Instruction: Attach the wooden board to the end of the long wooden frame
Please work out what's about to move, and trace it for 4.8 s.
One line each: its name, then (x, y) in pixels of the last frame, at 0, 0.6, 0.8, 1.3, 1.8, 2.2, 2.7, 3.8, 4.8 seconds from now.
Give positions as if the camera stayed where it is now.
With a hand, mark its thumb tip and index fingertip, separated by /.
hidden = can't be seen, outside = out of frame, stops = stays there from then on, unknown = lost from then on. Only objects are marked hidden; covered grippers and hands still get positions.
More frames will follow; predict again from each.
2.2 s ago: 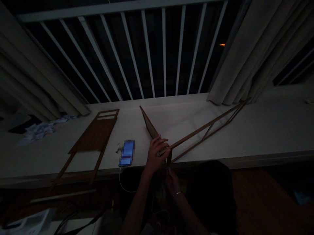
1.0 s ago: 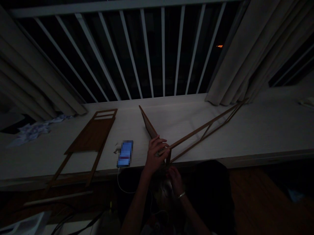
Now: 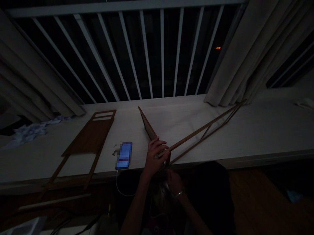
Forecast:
left hand: (168, 152)/(169, 149) (168, 153)/(170, 149) (167, 153)/(169, 149) (167, 153)/(168, 149) (167, 153)/(168, 149) (167, 153)/(168, 150) (166, 152)/(167, 149) (171, 158)/(173, 153) (170, 159)/(172, 147)

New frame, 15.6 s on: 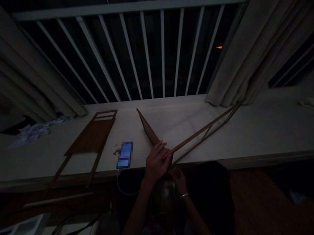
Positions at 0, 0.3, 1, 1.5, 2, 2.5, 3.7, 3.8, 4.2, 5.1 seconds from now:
right hand: (171, 172)/(174, 171) (170, 172)/(173, 169) (174, 172)/(174, 170) (171, 171)/(168, 176) (171, 170)/(169, 174) (167, 174)/(168, 178) (170, 174)/(171, 173) (170, 174)/(171, 173) (170, 174)/(176, 171) (171, 176)/(169, 173)

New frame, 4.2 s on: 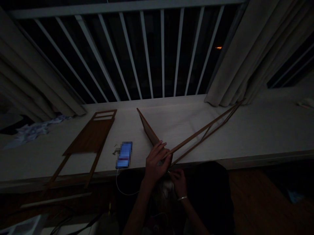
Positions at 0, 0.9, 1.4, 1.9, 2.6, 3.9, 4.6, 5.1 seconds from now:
right hand: (170, 174)/(175, 171) (171, 176)/(169, 173) (171, 174)/(169, 174) (170, 173)/(168, 176) (169, 175)/(167, 178) (171, 173)/(174, 170) (171, 174)/(170, 172) (172, 174)/(171, 172)

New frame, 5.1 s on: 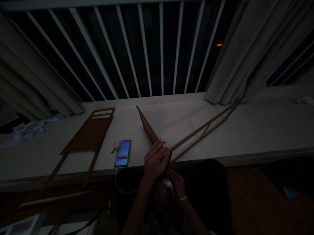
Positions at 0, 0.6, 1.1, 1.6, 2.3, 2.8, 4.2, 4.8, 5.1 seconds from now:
right hand: (171, 172)/(170, 170) (169, 172)/(167, 173) (169, 173)/(167, 173) (169, 173)/(169, 172) (170, 172)/(174, 169) (170, 172)/(170, 171) (166, 173)/(169, 171) (166, 174)/(164, 174) (167, 174)/(165, 174)

